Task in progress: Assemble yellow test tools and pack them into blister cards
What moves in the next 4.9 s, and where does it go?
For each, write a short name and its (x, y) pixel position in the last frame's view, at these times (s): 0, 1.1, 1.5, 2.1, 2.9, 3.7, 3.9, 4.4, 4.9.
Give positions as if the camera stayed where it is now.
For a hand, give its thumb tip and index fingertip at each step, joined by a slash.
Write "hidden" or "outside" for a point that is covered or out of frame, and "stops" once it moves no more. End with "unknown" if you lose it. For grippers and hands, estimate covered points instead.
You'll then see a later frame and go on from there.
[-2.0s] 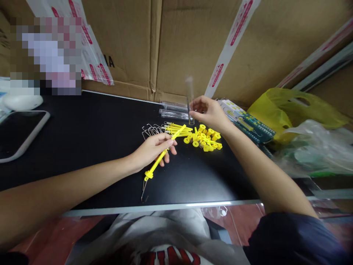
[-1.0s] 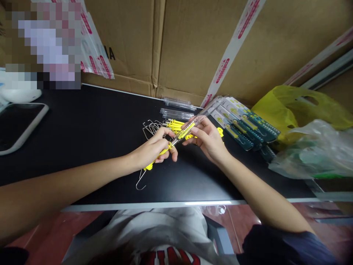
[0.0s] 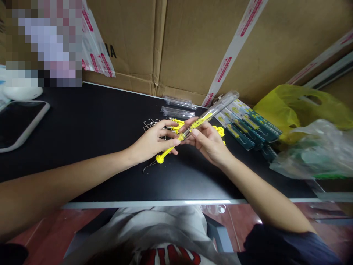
yellow spring rod with metal hook: (181, 138) (206, 118) (207, 119) (212, 123) (203, 127) (196, 137) (195, 135) (171, 113) (172, 117)
clear plastic tube: (208, 115) (233, 99) (233, 101) (214, 121) (204, 126) (197, 136) (196, 135) (171, 113) (172, 117)
left hand: (181, 142)/(178, 126) (182, 145)/(177, 146) (180, 143)/(178, 147) (181, 143)/(179, 148) (175, 144)/(170, 147) (177, 138)/(171, 145) (174, 133)/(169, 142) (155, 112)/(151, 121) (155, 114)/(150, 123)
right hand: (192, 131)/(187, 124) (215, 110)/(208, 104) (215, 112)/(206, 107) (196, 132)/(193, 129) (187, 133)/(190, 134) (180, 139)/(182, 138) (181, 139)/(180, 134) (211, 128)/(209, 127) (199, 136)/(199, 133)

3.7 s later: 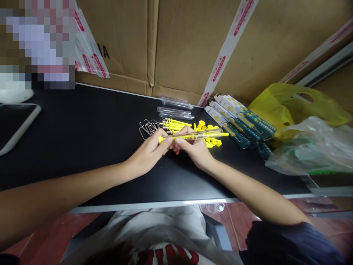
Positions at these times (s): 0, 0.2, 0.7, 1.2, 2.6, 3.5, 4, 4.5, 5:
yellow spring rod with metal hook: (191, 136) (190, 134) (166, 113) (168, 117) (168, 119) (170, 118) (173, 121) stops
clear plastic tube: (192, 135) (191, 134) (166, 113) (168, 117) (168, 119) (170, 118) (173, 121) stops
left hand: (173, 138)/(167, 146) (170, 133)/(164, 142) (149, 112)/(146, 121) (150, 114)/(145, 124) (151, 116)/(146, 124) (150, 115)/(146, 125) (153, 117)/(147, 126) stops
right hand: (175, 139)/(178, 138) (176, 139)/(175, 134) (207, 127)/(205, 127) (195, 136)/(195, 132) (199, 138)/(200, 136) (202, 122)/(208, 121) (198, 126)/(201, 124) (198, 125)/(203, 122) (200, 123)/(202, 123)

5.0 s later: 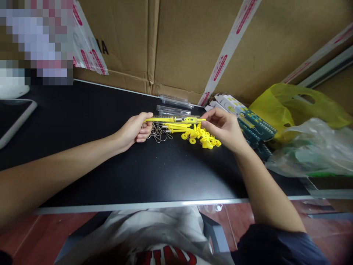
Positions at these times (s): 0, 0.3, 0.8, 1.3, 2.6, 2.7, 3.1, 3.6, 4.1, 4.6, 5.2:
yellow flanged end cap: hidden hidden hidden hidden (206, 121) (205, 119) (204, 115) (200, 118) (197, 124) (199, 122) (201, 121)
left hand: (153, 115)/(147, 125) (153, 115)/(147, 124) (150, 113)/(146, 122) (150, 113)/(146, 122) (149, 114)/(145, 123) (149, 114)/(146, 122) (150, 112)/(143, 122) (150, 113)/(142, 123) (154, 116)/(145, 121) (158, 118)/(151, 123) (158, 116)/(159, 128)
right hand: (200, 123)/(202, 122) (199, 123)/(202, 121) (198, 136)/(192, 134) (198, 133)/(196, 134) (212, 121)/(210, 117) (211, 119)/(208, 116) (207, 119)/(205, 113) (205, 117)/(205, 123) (200, 117)/(200, 135) (202, 115)/(203, 130) (206, 112)/(204, 126)

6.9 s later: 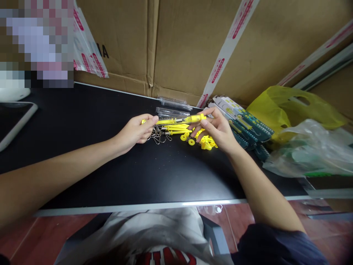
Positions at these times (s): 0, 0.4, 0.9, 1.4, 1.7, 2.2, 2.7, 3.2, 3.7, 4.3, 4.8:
right hand: (202, 120)/(202, 117) (203, 124)/(202, 115) (190, 135)/(186, 135) (194, 130)/(195, 128) (207, 115)/(210, 114) (203, 119)/(205, 117) (205, 116)/(203, 117) (204, 117)/(205, 116) (208, 113)/(205, 128) (207, 112)/(205, 125) (204, 114)/(206, 130)

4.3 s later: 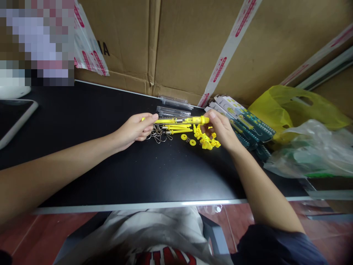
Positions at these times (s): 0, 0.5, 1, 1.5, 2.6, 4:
right hand: (209, 111)/(206, 124) (206, 114)/(207, 129) (205, 121)/(207, 122) (208, 114)/(206, 127) (206, 118)/(207, 124) (202, 122)/(201, 118)

